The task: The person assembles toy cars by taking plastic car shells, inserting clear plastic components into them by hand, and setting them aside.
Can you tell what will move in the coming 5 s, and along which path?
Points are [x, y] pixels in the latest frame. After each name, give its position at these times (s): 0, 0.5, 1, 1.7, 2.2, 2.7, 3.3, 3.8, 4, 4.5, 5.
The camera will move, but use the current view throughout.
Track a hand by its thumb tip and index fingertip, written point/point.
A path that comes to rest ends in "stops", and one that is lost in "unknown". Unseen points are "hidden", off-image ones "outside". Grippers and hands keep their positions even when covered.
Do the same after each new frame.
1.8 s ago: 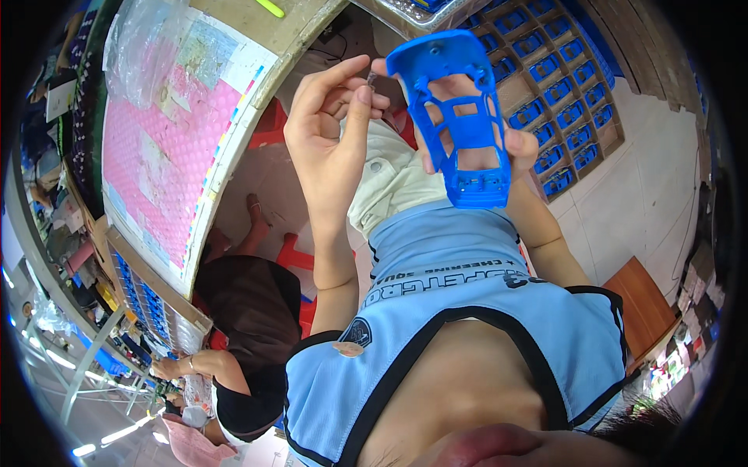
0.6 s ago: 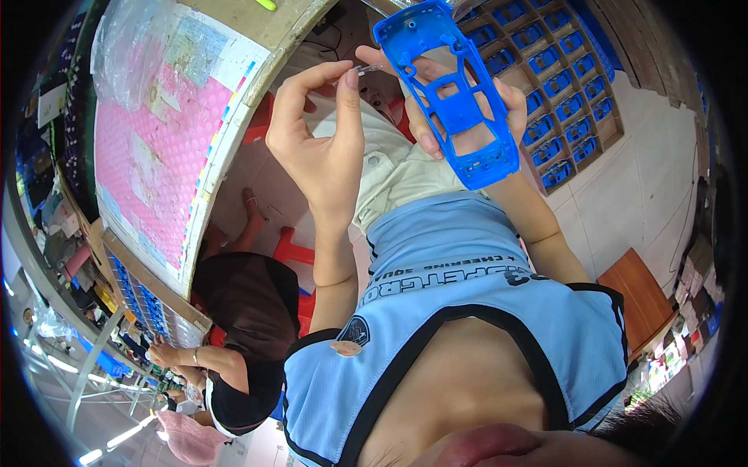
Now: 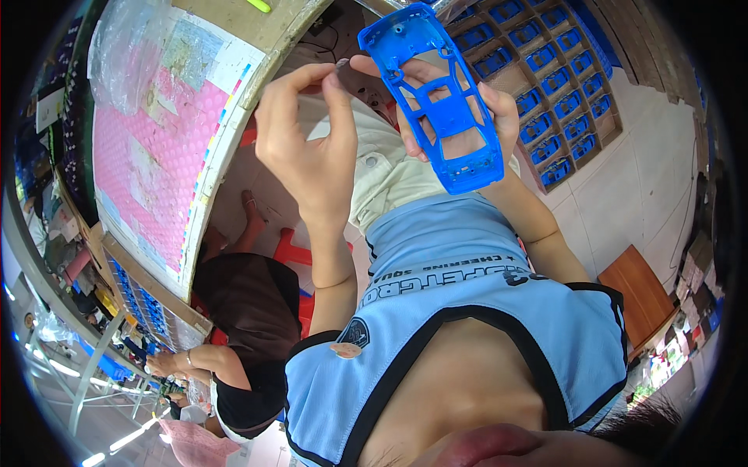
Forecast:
blue toy car shell: [435, 99] [429, 115] [428, 116] [425, 116] [414, 117] [406, 122] [402, 121] [406, 125] [404, 128] [402, 126] [420, 123]
small clear plastic insert: [340, 65] [395, 27] [397, 26] hidden hidden hidden hidden [357, 60] [358, 62] [345, 66] [357, 101]
left hand: [335, 81]/[330, 71] [383, 51]/[387, 36] [386, 53]/[382, 40] [379, 54]/[374, 38] [358, 61]/[345, 41] [341, 68]/[343, 48] [342, 75]/[330, 59] [352, 75]/[343, 67] [355, 77]/[344, 72] [338, 83]/[327, 78] [354, 103]/[342, 101]
right hand: [491, 73]/[385, 61] [457, 106]/[384, 78] [458, 117]/[390, 72] [450, 120]/[392, 71] [450, 117]/[381, 81] [419, 124]/[371, 99] [421, 114]/[370, 94] [421, 122]/[377, 99] [424, 131]/[373, 95] [417, 131]/[369, 87] [464, 139]/[388, 78]

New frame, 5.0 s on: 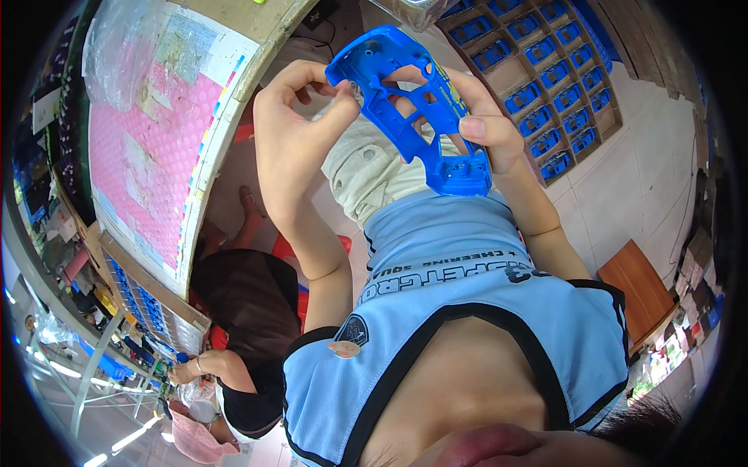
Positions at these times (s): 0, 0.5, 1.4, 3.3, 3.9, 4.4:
blue toy car shell: [418, 111] [420, 103] [422, 111] [411, 127] stops
small clear plastic insert: [354, 90] [361, 74] [375, 54] hidden hidden hidden
left hand: [351, 93]/[338, 91] [365, 83]/[356, 80] [338, 61]/[347, 67] [347, 74]/[336, 65] [359, 73]/[358, 66] [374, 65]/[363, 53]
right hand: [465, 127]/[386, 66] [464, 118]/[393, 67] [461, 118]/[390, 78] [455, 121]/[377, 94] [391, 59]/[379, 75] [386, 63]/[382, 78]

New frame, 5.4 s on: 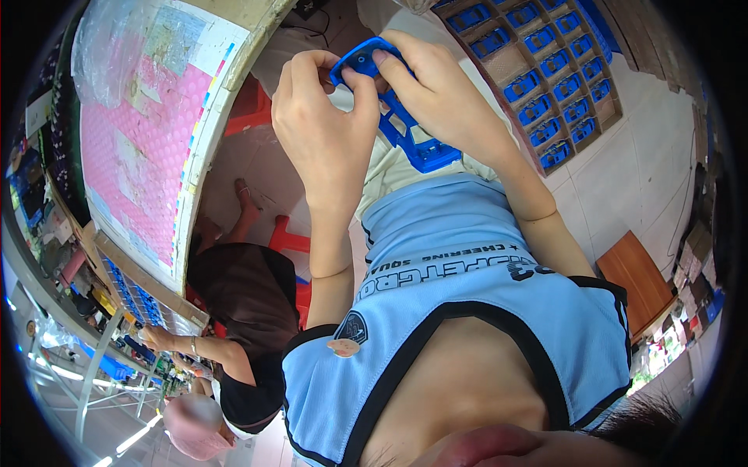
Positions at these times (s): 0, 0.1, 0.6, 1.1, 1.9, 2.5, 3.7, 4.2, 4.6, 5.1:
blue toy car shell: [400, 107] [396, 107] [559, 60] [561, 69] [509, 66] stops
blue toy car shell: [521, 85] [521, 85] [521, 85] [521, 85] [527, 91] [528, 47] [408, 120] [408, 102] [409, 104] [398, 109]
small clear plastic insert: hidden hidden hidden hidden hidden hidden [264, 66] [341, 67] [335, 60] [322, 57]
left hand: [352, 72]/[336, 66] [352, 70]/[339, 66] [435, 90]/[412, 72] [431, 94]/[416, 79] [189, 86]/[177, 88] [161, 93]/[164, 96] [266, 74]/[264, 67] [339, 83]/[326, 81] [334, 78]/[323, 80] [324, 72]/[315, 67]
right hand: [379, 59]/[378, 64] [376, 68]/[374, 66] [499, 51]/[483, 56] [498, 59]/[517, 64] [522, 78]/[544, 92] [541, 45]/[524, 33] [501, 127]/[399, 78] [490, 140]/[409, 51] [482, 152]/[415, 54] [439, 189]/[406, 78]

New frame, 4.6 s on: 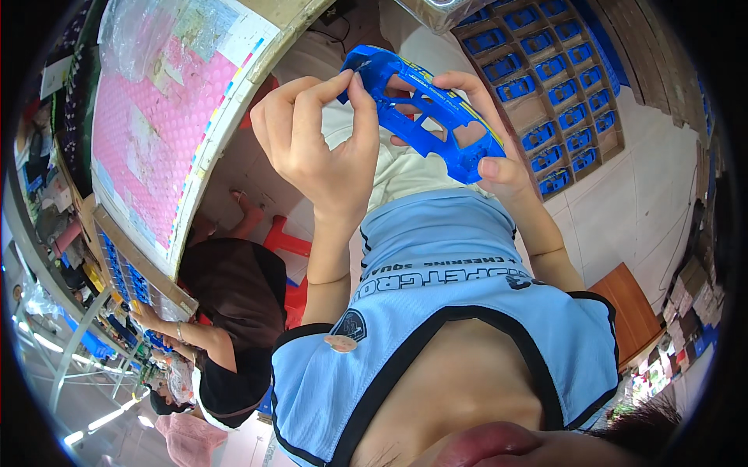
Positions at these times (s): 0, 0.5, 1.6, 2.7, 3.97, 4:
blue toy car shell: [423, 112] [414, 116] [406, 115] [429, 131] stops
left hand: [354, 84]/[345, 85] [346, 78]/[339, 72] [338, 74]/[324, 65] [393, 90]/[385, 77] [399, 86]/[389, 81] [398, 87]/[389, 82]
right hand: [482, 164]/[430, 71] [440, 195]/[420, 92] [446, 177]/[417, 78] [408, 85]/[393, 86] [408, 85]/[409, 94] [409, 85]/[409, 94]

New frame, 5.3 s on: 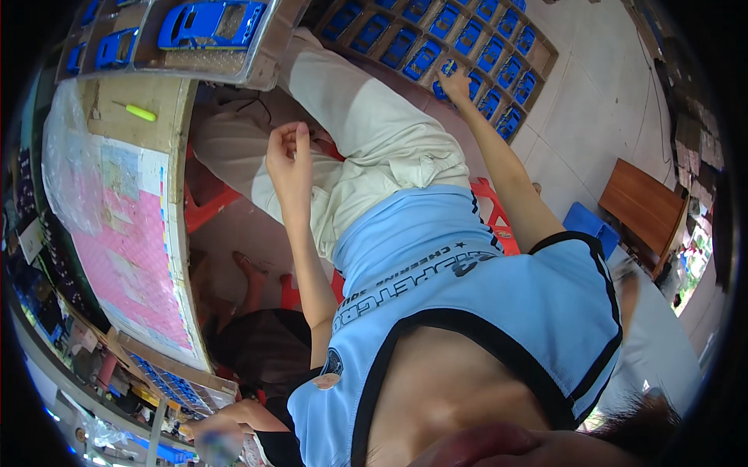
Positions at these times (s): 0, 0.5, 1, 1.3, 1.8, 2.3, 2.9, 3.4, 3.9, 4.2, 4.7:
blue toy car shell: [446, 78] [431, 73] [431, 73] [431, 73] [431, 73] hidden hidden hidden hidden hidden hidden
blue toy car shell: [472, 88] [472, 88] [474, 92] [470, 88] [422, 32] [368, 410] outside [134, 406] [134, 409] [137, 415] [149, 396]
small clear plastic insert: hidden hidden hidden hidden hidden [242, 229] [211, 266] [144, 227] [146, 231] [134, 223] [131, 196]
left hand: [302, 124]/[301, 126] [266, 155]/[267, 156] [171, 207]/[160, 211] [142, 195]/[136, 199] [135, 199]/[133, 205] [255, 250]/[246, 248] [230, 276]/[194, 253] [149, 241]/[135, 233] [155, 231]/[131, 234] [151, 239]/[132, 242] [147, 217]/[121, 223]
right hand: [437, 69]/[458, 68] [447, 84]/[465, 84] [463, 84]/[486, 81] [469, 79]/[492, 74] [418, 34]/[456, 14] [403, 217]/[413, 109] [522, 350]/[313, 70] [468, 282]/[218, 116] [415, 334]/[229, 125] [359, 369]/[227, 144] [370, 382]/[276, 249]

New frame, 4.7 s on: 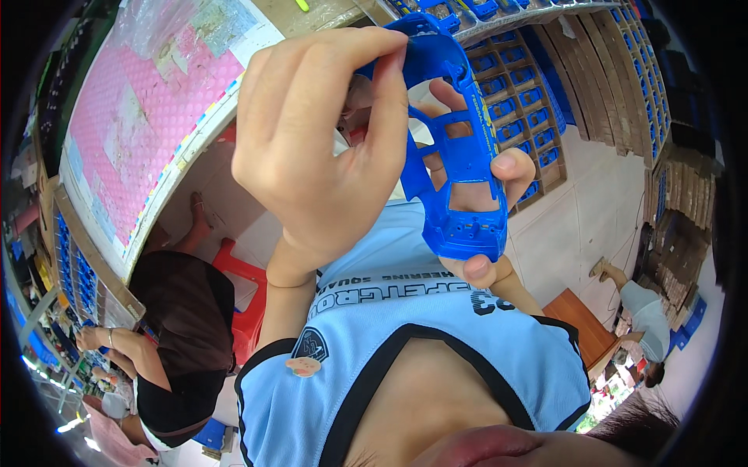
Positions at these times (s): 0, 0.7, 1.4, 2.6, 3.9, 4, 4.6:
blue toy car shell: [448, 138] [448, 142] [444, 142] [410, 166] [420, 170] stops
left hand: [377, 56]/[381, 36] [384, 56]/[387, 41] [375, 59]/[382, 39] [380, 98]/[376, 97] [402, 104]/[397, 89] [404, 104]/[399, 87] [408, 108]/[397, 96]
right hand: [455, 295]/[500, 152] [437, 300]/[495, 176] [446, 296]/[491, 166] [418, 123]/[399, 90] [417, 101]/[410, 104] [416, 100]/[409, 104] [410, 111]/[407, 112]

